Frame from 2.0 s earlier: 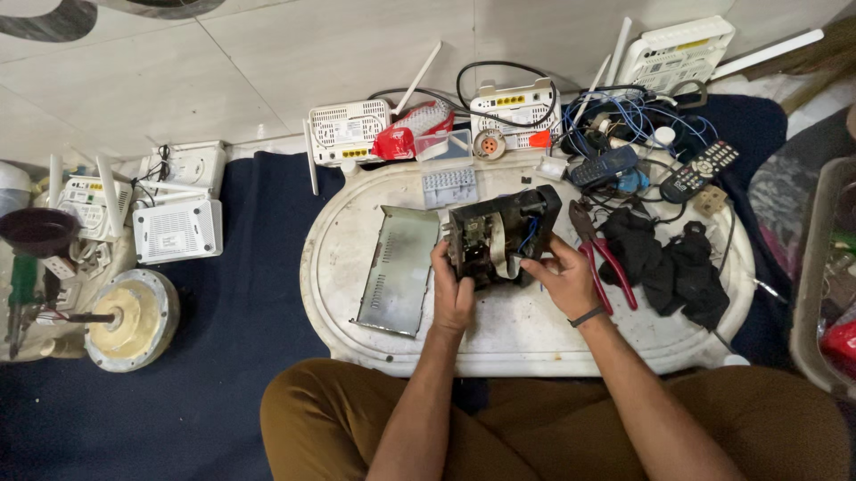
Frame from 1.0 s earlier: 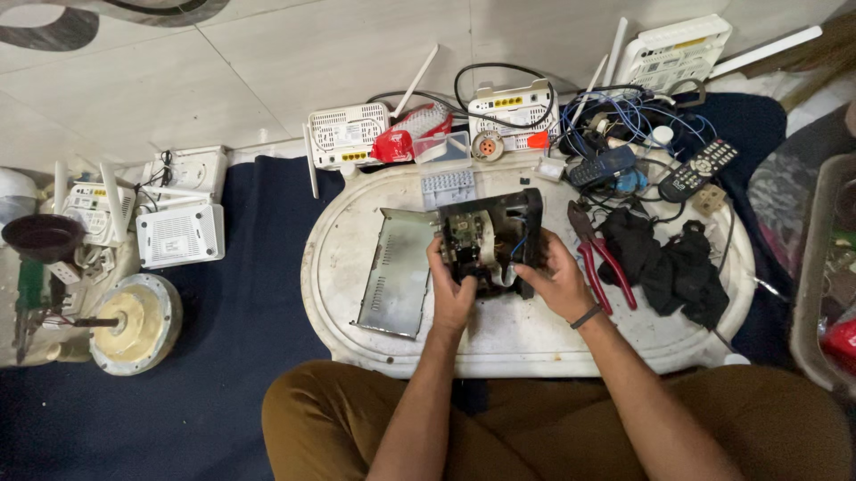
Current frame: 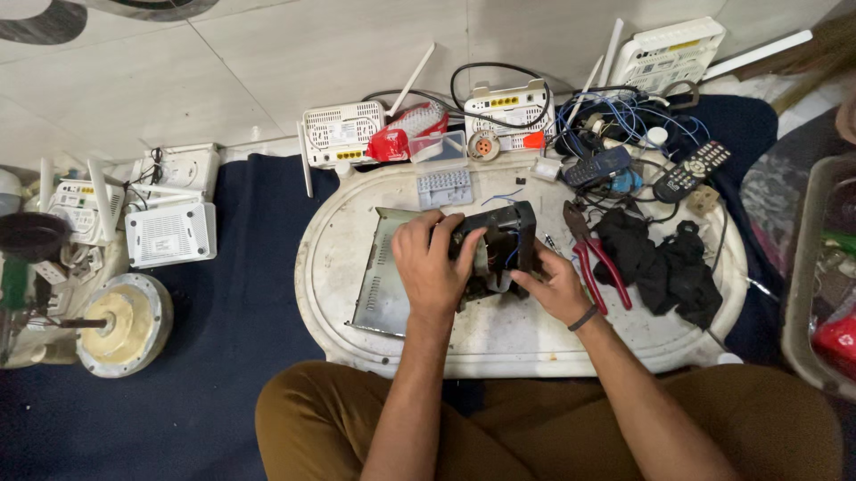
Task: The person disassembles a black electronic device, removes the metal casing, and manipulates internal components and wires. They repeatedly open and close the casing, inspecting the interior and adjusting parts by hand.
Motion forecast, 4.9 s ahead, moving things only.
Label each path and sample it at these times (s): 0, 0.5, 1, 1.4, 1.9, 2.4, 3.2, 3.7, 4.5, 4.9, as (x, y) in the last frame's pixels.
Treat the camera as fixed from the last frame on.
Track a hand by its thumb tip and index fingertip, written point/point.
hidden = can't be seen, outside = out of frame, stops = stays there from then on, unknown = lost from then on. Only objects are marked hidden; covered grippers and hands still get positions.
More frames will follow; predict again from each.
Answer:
black device chassis with circuit board: (487, 254) (486, 256) (479, 256) (472, 259) (469, 262) (474, 259) (471, 251) (470, 252) stops
black front panel with green circuit strip: (526, 244) (528, 246) (514, 246) (505, 246) (501, 246) (510, 242) (537, 233) (532, 237) (551, 235) (551, 240)
left hand: (479, 231)/(456, 217) (475, 233)/(454, 221) (470, 230)/(446, 222) (459, 231)/(436, 223) (453, 234)/(429, 227) (463, 231)/(439, 221) (458, 221)/(436, 214) (459, 221)/(437, 215) (451, 221)/(429, 213) (446, 226)/(420, 219)
right hand: (514, 275)/(519, 237) (518, 276)/(516, 246) (507, 278)/(517, 235) (502, 279)/(513, 237) (501, 280)/(513, 238) (509, 277)/(513, 239) (524, 262)/(521, 237) (519, 270)/(514, 246) (552, 256)/(571, 196) (579, 231)/(551, 206)

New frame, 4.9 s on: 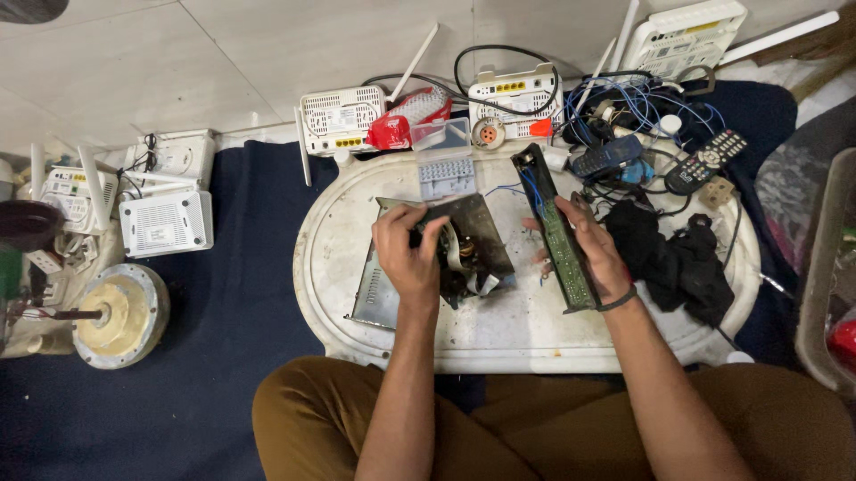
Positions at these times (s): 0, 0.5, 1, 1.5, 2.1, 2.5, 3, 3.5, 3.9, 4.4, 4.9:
black device chassis with circuit board: (468, 249) (469, 248) (470, 246) (472, 246) (472, 246) (481, 250) (478, 249) (482, 248) (486, 252) stops
black front panel with green circuit strip: (555, 231) (570, 222) (595, 223) (599, 221) (531, 245) (519, 246) (515, 245) (518, 243) (525, 242) stops
left hand: (447, 217)/(420, 210) (450, 215)/(423, 211) (448, 214)/(423, 208) (454, 214)/(430, 208) (457, 214)/(433, 207) (463, 219)/(440, 210) (465, 220)/(443, 209) (470, 224)/(447, 213) (476, 227)/(455, 214) stops
right hand: (585, 222)/(556, 196) (571, 246)/(580, 188) (565, 234)/(584, 198) (601, 245)/(580, 223) (527, 272)/(538, 241) (514, 273)/(528, 245) (507, 268)/(517, 239) (512, 267)/(520, 237) (519, 266)/(525, 219) stops

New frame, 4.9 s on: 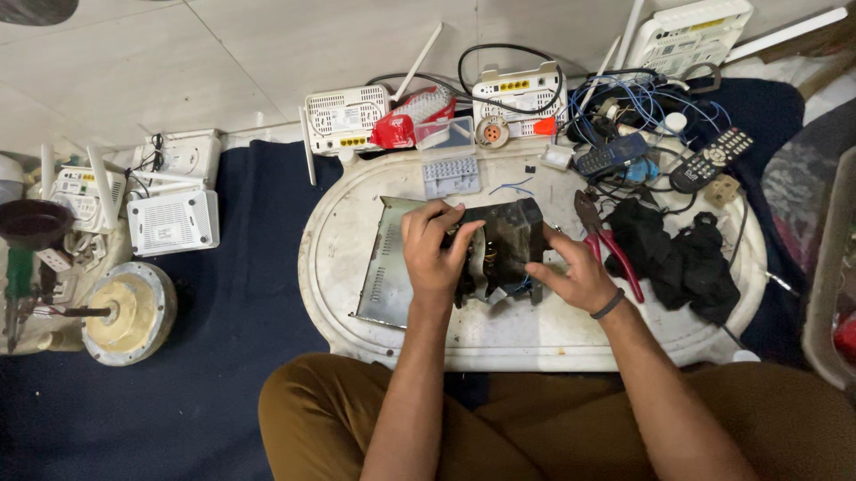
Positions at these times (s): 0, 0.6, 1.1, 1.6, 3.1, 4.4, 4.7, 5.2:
black device chassis with circuit board: (494, 251) (492, 251) (490, 249) (484, 245) (487, 270) (474, 258) (477, 260) (482, 259)
black front panel with green circuit strip: (534, 244) (534, 243) (532, 244) (532, 236) (521, 252) (514, 249) (521, 252) (523, 253)
left hand: (482, 224)/(459, 210) (485, 222)/(462, 208) (480, 218)/(458, 204) (454, 212)/(421, 183) (446, 236)/(439, 208) (510, 339)/(520, 318) (517, 332)/(523, 329) (519, 338)/(523, 331)
right hand: (528, 268)/(533, 223) (527, 268)/(531, 222) (526, 265)/(533, 213) (526, 254)/(533, 208) (520, 265)/(521, 217) (515, 256)/(515, 222) (516, 260)/(525, 231) (527, 266)/(529, 238)

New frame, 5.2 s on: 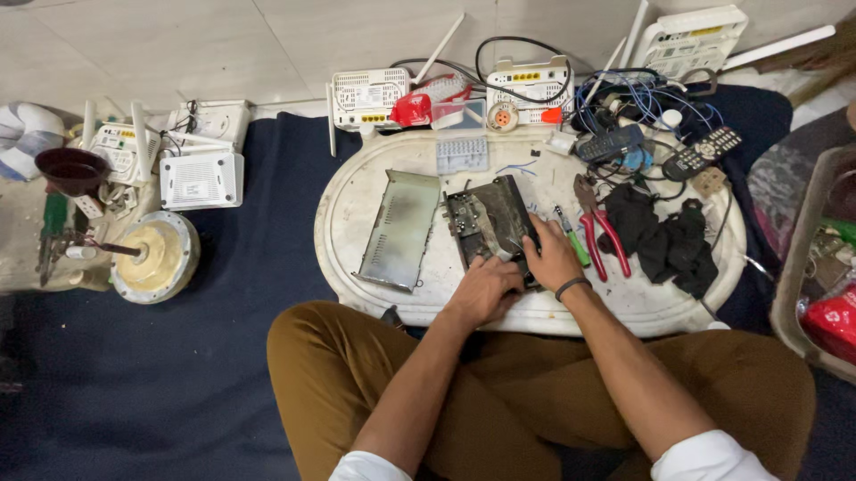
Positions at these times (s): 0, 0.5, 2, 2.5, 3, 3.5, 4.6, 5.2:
black device chassis with circuit board: (486, 228) (487, 226) (480, 215) (482, 216) (482, 215) (479, 215) (513, 223) (501, 224)
black front panel with green circuit strip: (524, 226) (528, 227) (521, 220) (523, 223) (524, 222) (521, 222) (554, 193) (560, 218)
left hand: (514, 300)/(518, 294) (514, 301)/(517, 296) (530, 295)/(514, 290) (531, 291)/(514, 288) (517, 297)/(515, 292) (518, 297)/(514, 294) (524, 312)/(518, 307) (522, 299)/(515, 290)
right hand: (526, 238)/(531, 213) (530, 237)/(535, 214) (521, 233)/(530, 207) (528, 250)/(531, 202) (526, 247)/(530, 200) (528, 247)/(530, 200) (545, 215)/(559, 177) (555, 239)/(562, 201)

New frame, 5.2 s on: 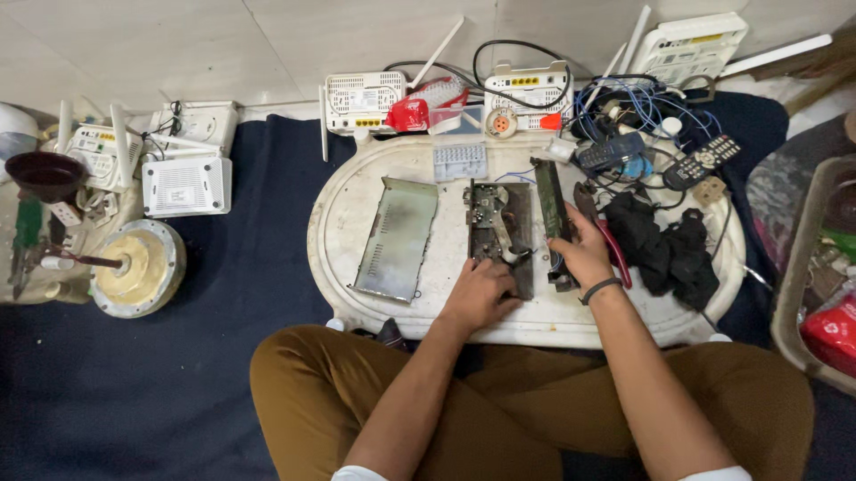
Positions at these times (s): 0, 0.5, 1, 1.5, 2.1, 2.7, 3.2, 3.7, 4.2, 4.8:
black device chassis with circuit board: (500, 238) (502, 243) (501, 252) (502, 233) (498, 225) (531, 234) stops
black front panel with green circuit strip: (554, 222) (548, 245) (542, 248) (537, 242) (536, 241) (533, 245) (530, 245) (532, 241) (535, 240) (540, 236)
vented metal casing cover: (396, 239) (396, 239) (396, 239) (396, 239) (396, 239) (402, 239) (412, 221) (480, 231) (489, 237) (489, 236)
left hand: (518, 306)/(510, 297) (519, 277)/(515, 266) (529, 261)/(525, 242) (529, 262)/(521, 240) (497, 240)/(488, 217) (393, 246)/(360, 241) (396, 218)/(380, 214) (462, 228)/(459, 212) (472, 232)/(467, 217) (472, 232)/(468, 216)
right hand: (549, 244)/(555, 204) (540, 261)/(550, 227) (543, 263)/(541, 237) (544, 261)/(547, 228) (543, 257)/(547, 227) (539, 260)/(541, 230) (539, 261)/(538, 227) (545, 258)/(543, 223) (541, 253)/(539, 223) (545, 249)/(549, 222)

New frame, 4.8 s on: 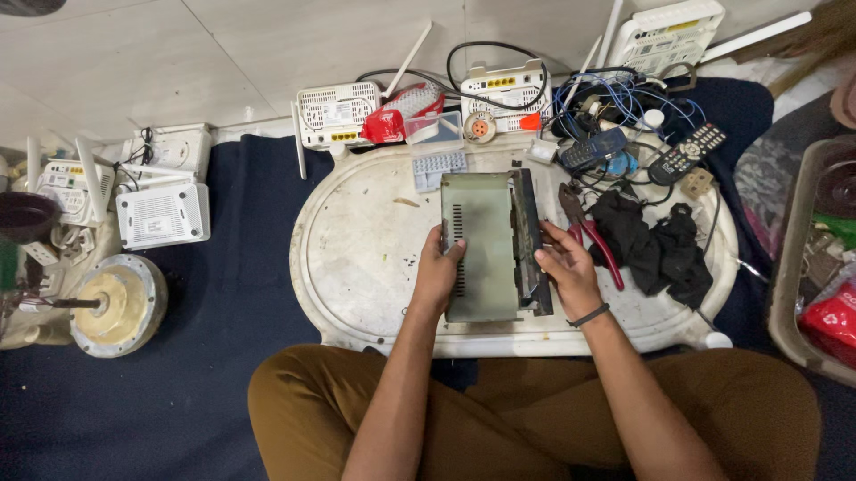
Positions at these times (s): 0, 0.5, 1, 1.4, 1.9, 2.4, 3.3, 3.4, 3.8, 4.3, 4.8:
black front panel with green circuit strip: (532, 242) (532, 239) (525, 245) (522, 245) (524, 244) (526, 242) (527, 239) (530, 238) (531, 237) (547, 232) (533, 240)
left hand: (463, 241)/(458, 225) (459, 239)/(454, 223) (457, 240)/(453, 225) (461, 241)/(456, 222) (462, 242)/(459, 228) (455, 225)/(486, 230) (412, 230)/(488, 229) (410, 230)/(489, 226) (431, 219)/(491, 215) (444, 223)/(454, 225) (466, 225)/(457, 225)
right hand: (538, 255)/(541, 226) (539, 253)/(542, 223) (529, 260)/(531, 232) (525, 259)/(528, 231) (525, 258)/(528, 227) (533, 256)/(534, 228) (539, 256)/(535, 224) (544, 257)/(538, 224) (545, 257)/(539, 222) (554, 248)/(554, 216) (539, 259)/(541, 226)

